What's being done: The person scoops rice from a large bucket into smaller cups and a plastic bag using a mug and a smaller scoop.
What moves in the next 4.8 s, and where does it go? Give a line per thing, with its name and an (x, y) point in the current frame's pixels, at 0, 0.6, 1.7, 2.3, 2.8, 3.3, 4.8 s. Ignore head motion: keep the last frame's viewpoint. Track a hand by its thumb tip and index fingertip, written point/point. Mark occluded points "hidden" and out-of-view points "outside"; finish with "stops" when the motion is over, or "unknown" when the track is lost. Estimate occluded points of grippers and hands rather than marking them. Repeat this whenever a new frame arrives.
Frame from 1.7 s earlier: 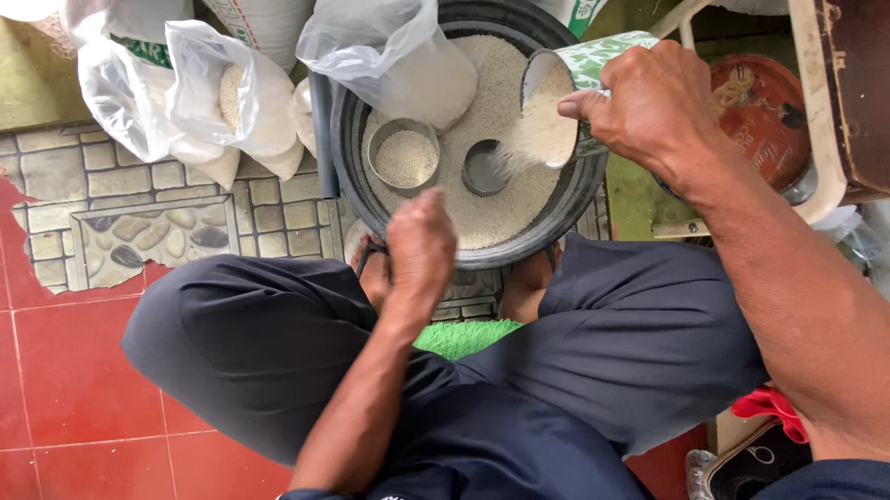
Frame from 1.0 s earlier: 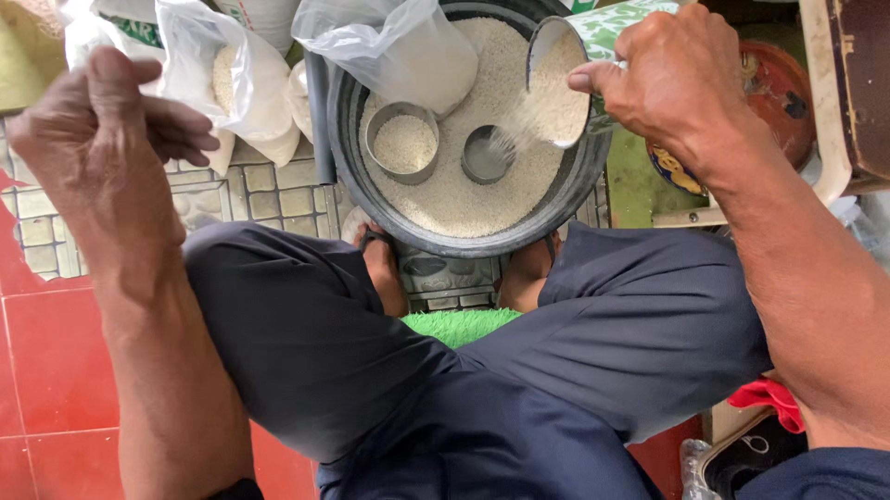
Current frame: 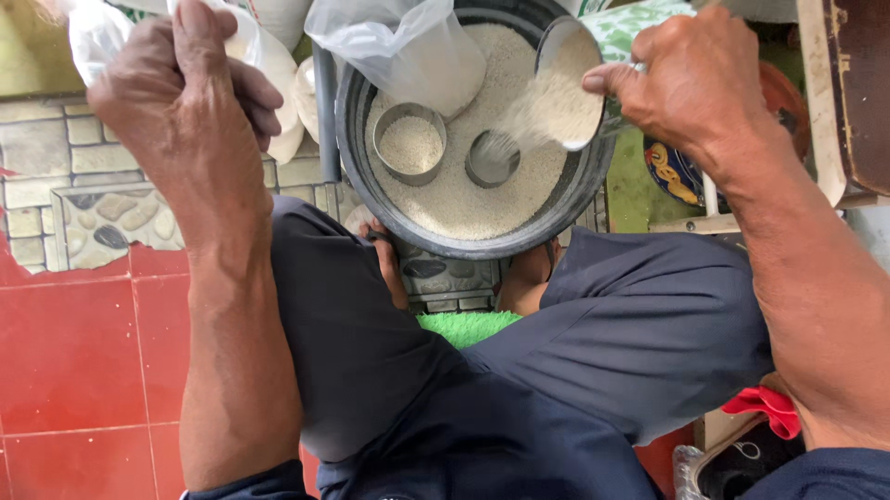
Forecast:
green and white patterned mug: (601, 67) (602, 75) (605, 64) (612, 54) (603, 56) (598, 55) (580, 50)
left hand: outside/(247, 44) (140, 26)/(203, 53) (148, 33)/(207, 56) (147, 37)/(209, 61) (155, 40)/(217, 69) (149, 47)/(207, 68) (153, 48)/(213, 70)
right hand: (575, 77)/(659, 95) (571, 89)/(636, 91) (564, 88)/(642, 97) (571, 82)/(644, 78) (561, 87)/(636, 87) (553, 92)/(630, 86) (549, 73)/(637, 86)

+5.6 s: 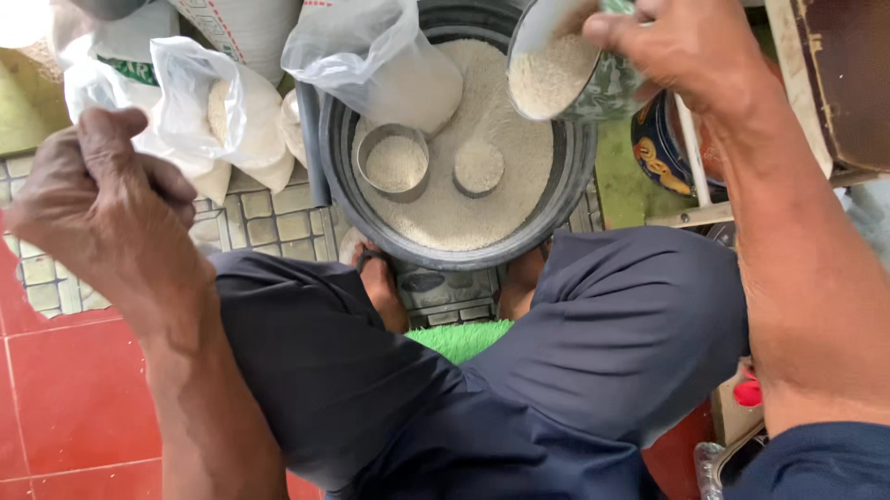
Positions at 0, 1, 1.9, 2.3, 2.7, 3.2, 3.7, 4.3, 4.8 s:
green and white patterned mug: (570, 62) (504, 88) (507, 79) stops
gray plastic pipe: (313, 143) (313, 143) (293, 139) (293, 104) (491, 184) (478, 179) (480, 174) (487, 134) (505, 133)
left hand: (93, 105)/(160, 126) (58, 92)/(121, 112) (288, 167)/(295, 174) (215, 179)/(234, 163) (443, 217)/(444, 198) (429, 217)/(427, 220) (450, 230)/(442, 213) (518, 212)/(504, 211) (470, 201)/(476, 206)
right hand: (586, 29)/outside (544, 77)/(533, 110) (561, 149)/(566, 142) (536, 158)/(521, 161) (536, 160)/(529, 156) (505, 151)/(504, 171) (495, 151)/(499, 174) (477, 163)/(484, 146) (517, 155)/(523, 137)

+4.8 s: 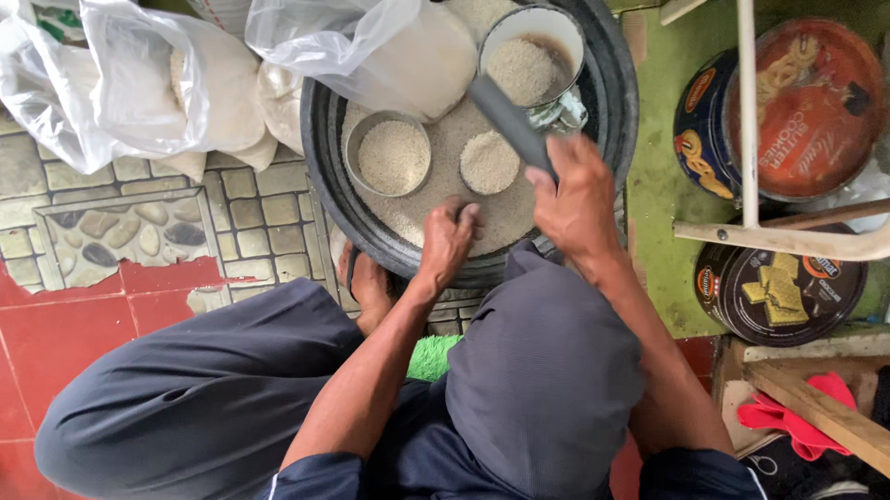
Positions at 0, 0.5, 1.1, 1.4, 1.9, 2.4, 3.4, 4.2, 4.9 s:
tall dark gray measuring cup: (489, 162) (489, 162) (489, 162) (489, 162) (489, 162) (489, 162) (498, 164) (541, 178) (578, 115)
gray plastic pipe: (521, 136) (532, 181) (494, 153) (576, 150) (556, 135) (169, 110) (214, 133) (117, 181) (117, 181)
left hand: (475, 208)/(482, 210) (454, 208)/(461, 214) (439, 210)/(447, 200) (398, 203)/(411, 195) (459, 214)/(438, 172) (296, 158)/(254, 150) (312, 163)/(318, 152) (498, 151)/(514, 139) (359, 180)/(359, 160)
right hand: (534, 168)/(543, 146) (521, 198)/(533, 177) (514, 183)/(522, 145) (547, 159)/(570, 128) (543, 140)/(571, 116) (523, 170)/(522, 157) (480, 190)/(513, 137) (557, 181)/(547, 179) (599, 123)/(612, 72)

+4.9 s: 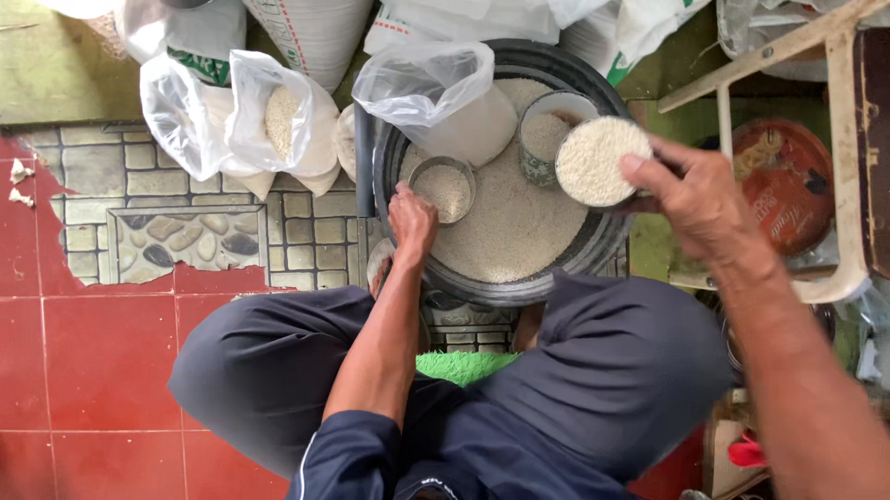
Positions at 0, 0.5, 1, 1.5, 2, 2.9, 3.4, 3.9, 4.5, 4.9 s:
tall dark gray measuring cup: (606, 164) (589, 172) (573, 171) (594, 165) (582, 152) (590, 146) stops
wide metal measuring cup: (442, 190) (476, 199) (482, 200) stops
left hand: (409, 206)/(409, 191) (457, 207)/(451, 214) (463, 217)/(460, 221) (394, 144)/(373, 156) (377, 107)/(374, 137) (350, 92)/(354, 120) (314, 82)/(325, 111) (288, 112)/(292, 126) (301, 132)/(306, 155) (302, 134)/(298, 151)
right hand: (624, 168)/(629, 138) (607, 173)/(618, 141) (589, 172)/(610, 133) (601, 165)/(629, 129) (595, 150)/(614, 115) (597, 144)/(624, 110) (603, 139)/(636, 99) (595, 150)/(629, 117) (581, 154)/(622, 104) (574, 159)/(609, 120)

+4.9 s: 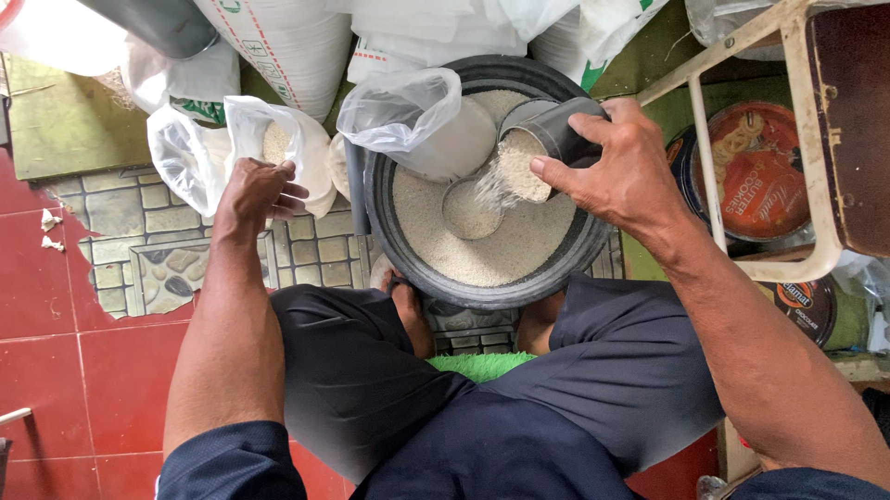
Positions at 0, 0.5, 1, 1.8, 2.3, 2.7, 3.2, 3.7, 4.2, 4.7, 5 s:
tall dark gray measuring cup: (555, 146) (560, 139) (556, 141) (563, 135) (547, 135) (555, 126) (548, 134) (551, 141) (527, 143) (534, 122) (544, 132)
right hand: (538, 165)/(568, 126) (547, 163)/(582, 109) (536, 169)/(568, 125) (545, 160)/(577, 113) (527, 164)/(560, 111) (531, 153)/(569, 99) (528, 167)/(561, 112) (529, 173)/(564, 129) (508, 177)/(541, 129) (509, 156)/(547, 107) (521, 162)/(560, 124)

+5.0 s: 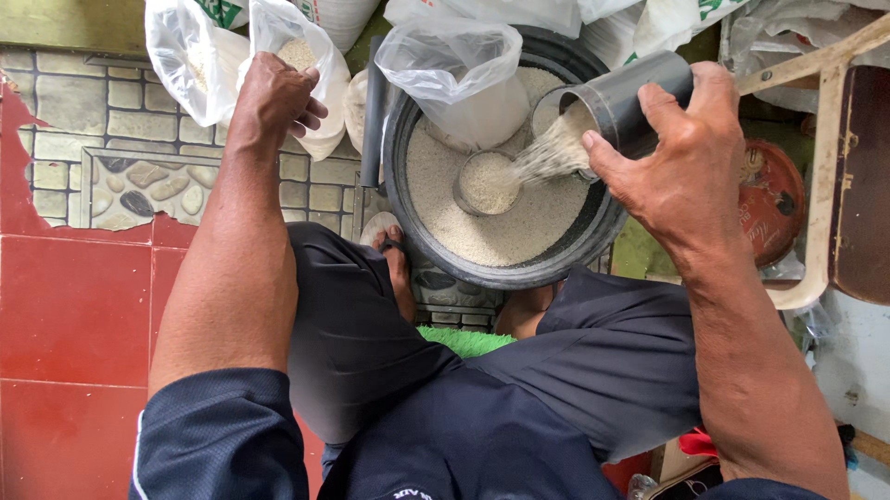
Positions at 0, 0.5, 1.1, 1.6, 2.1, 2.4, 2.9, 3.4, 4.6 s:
tall dark gray measuring cup: (626, 110) (607, 106) (604, 114) (618, 100) (602, 99) (587, 113) (605, 98) stops
right hand: (591, 137)/(646, 105) (573, 143)/(625, 92) (569, 149)/(620, 116) (580, 138)/(637, 106) (560, 142)/(617, 100) (550, 157)/(599, 110) (563, 142)/(619, 99) (558, 146)/(616, 97) (558, 156)/(618, 100)

